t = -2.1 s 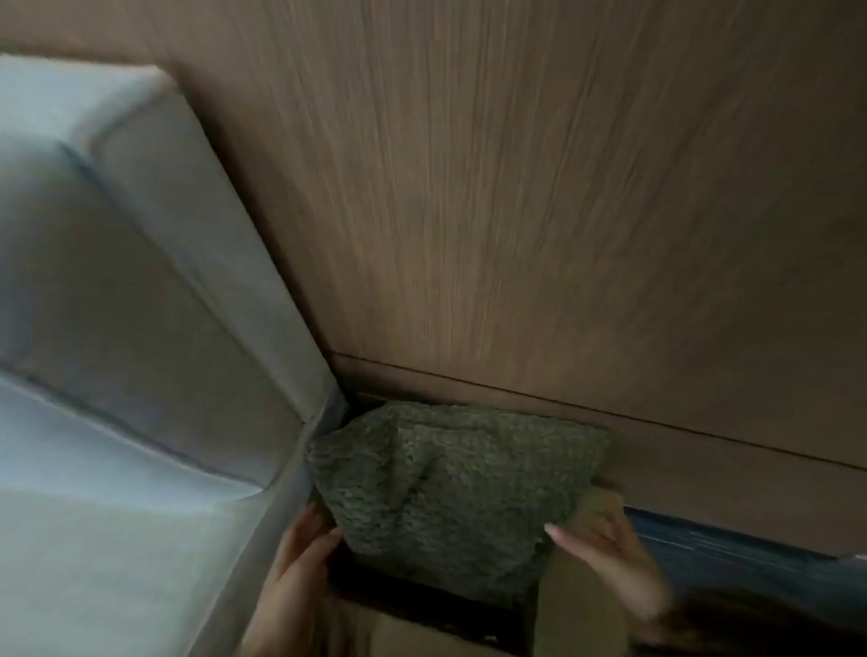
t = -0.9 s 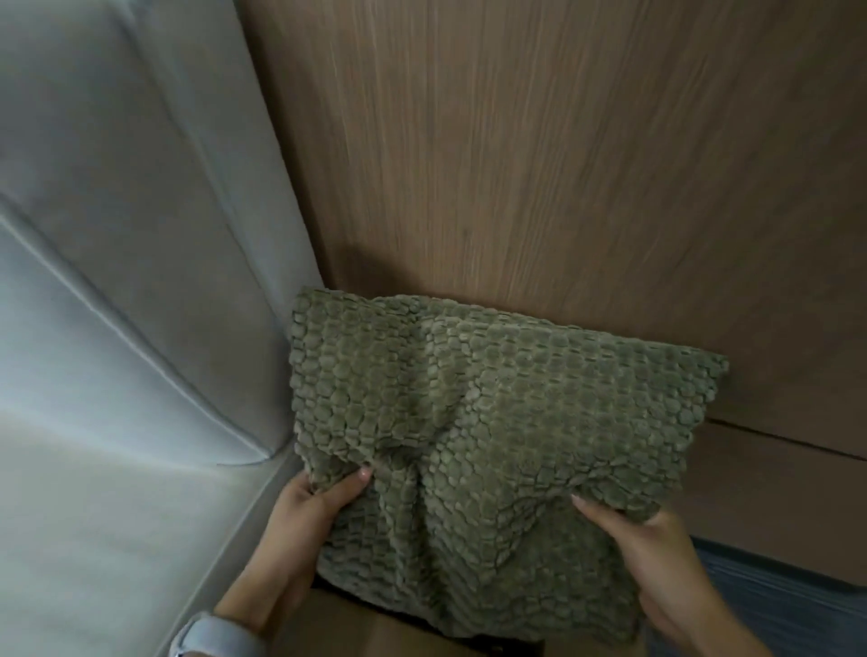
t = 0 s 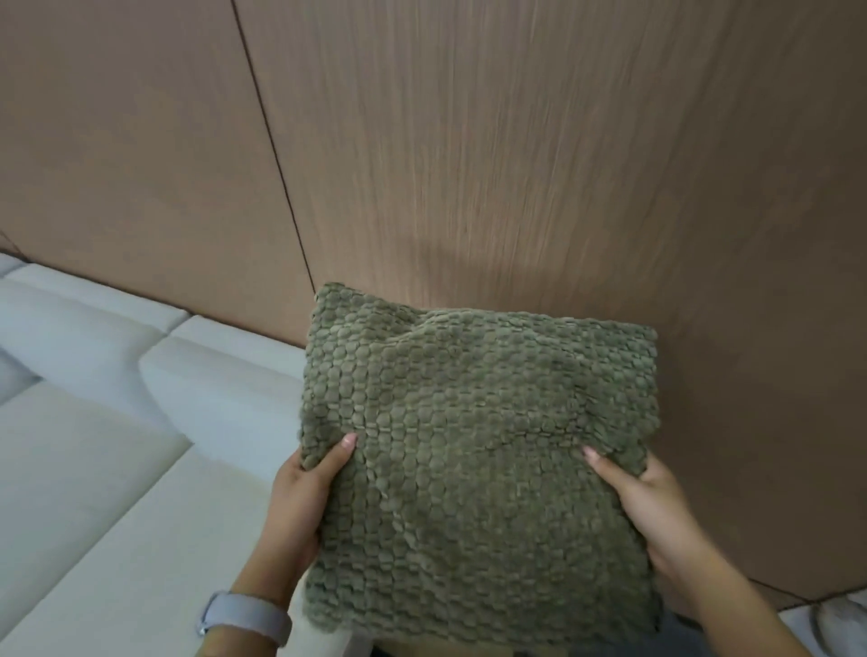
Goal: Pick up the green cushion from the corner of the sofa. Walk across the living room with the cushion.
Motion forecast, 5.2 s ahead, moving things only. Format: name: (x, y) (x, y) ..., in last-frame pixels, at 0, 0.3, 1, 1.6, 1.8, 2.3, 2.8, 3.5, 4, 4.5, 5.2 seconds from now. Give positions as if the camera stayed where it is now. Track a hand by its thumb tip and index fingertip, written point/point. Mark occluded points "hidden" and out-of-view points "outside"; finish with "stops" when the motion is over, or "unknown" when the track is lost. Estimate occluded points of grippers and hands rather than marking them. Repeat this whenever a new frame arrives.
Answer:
green textured cushion: (481, 471) (422, 480) outside hidden hidden hidden hidden outside outside outside outside
left hand: (353, 436)/(356, 430) (272, 476)/(276, 472) outside unknown
right hand: (578, 444)/(588, 426) (520, 432)/(528, 411) outside/(183, 638) unknown

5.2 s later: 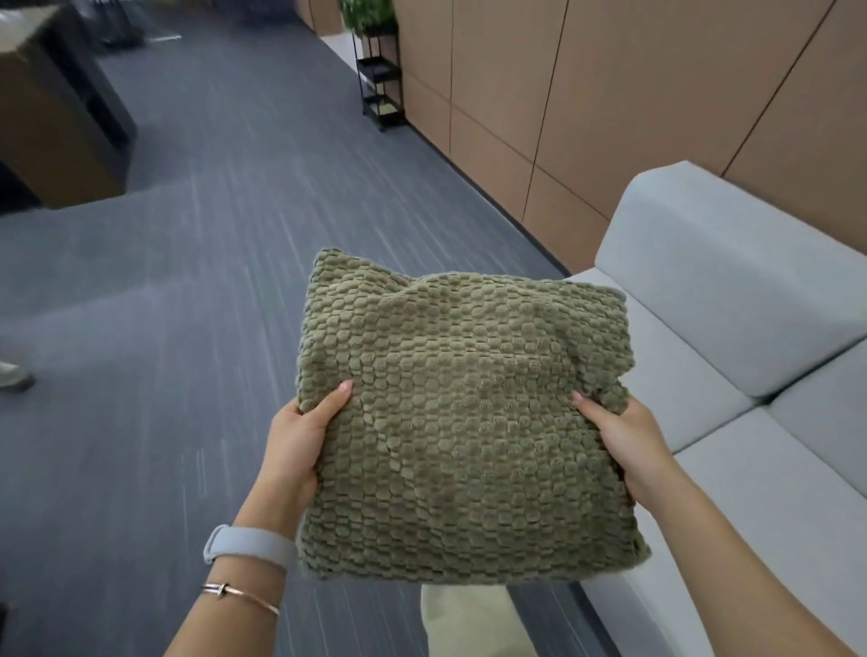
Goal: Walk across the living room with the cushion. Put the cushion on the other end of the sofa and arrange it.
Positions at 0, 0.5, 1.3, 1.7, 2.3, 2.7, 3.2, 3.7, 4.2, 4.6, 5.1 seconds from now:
green textured cushion: (465, 424) (536, 262) (620, 233) (660, 259) (684, 287) (692, 275) (674, 284) (687, 275) (691, 272) (690, 274) (689, 280)
left hand: (353, 384)/(352, 383) (470, 211)/(465, 220) (597, 173)/(594, 185) (632, 211)/(631, 216) (643, 253)/(643, 250) (667, 220)/(663, 218) (657, 215)/(657, 221) (670, 196)/(672, 199) (664, 188)/(665, 191) (637, 295)/(668, 267) (621, 308)/(648, 290)
right hand: (573, 384)/(578, 381) (624, 259)/(626, 261) (688, 250)/(696, 261) (716, 281)/(730, 291) (719, 315)/(729, 318) (752, 280)/(775, 292) (760, 283)/(771, 287) (774, 277)/(784, 275) (799, 264)/(800, 260) (655, 295)/(661, 276) (637, 318)/(642, 304)

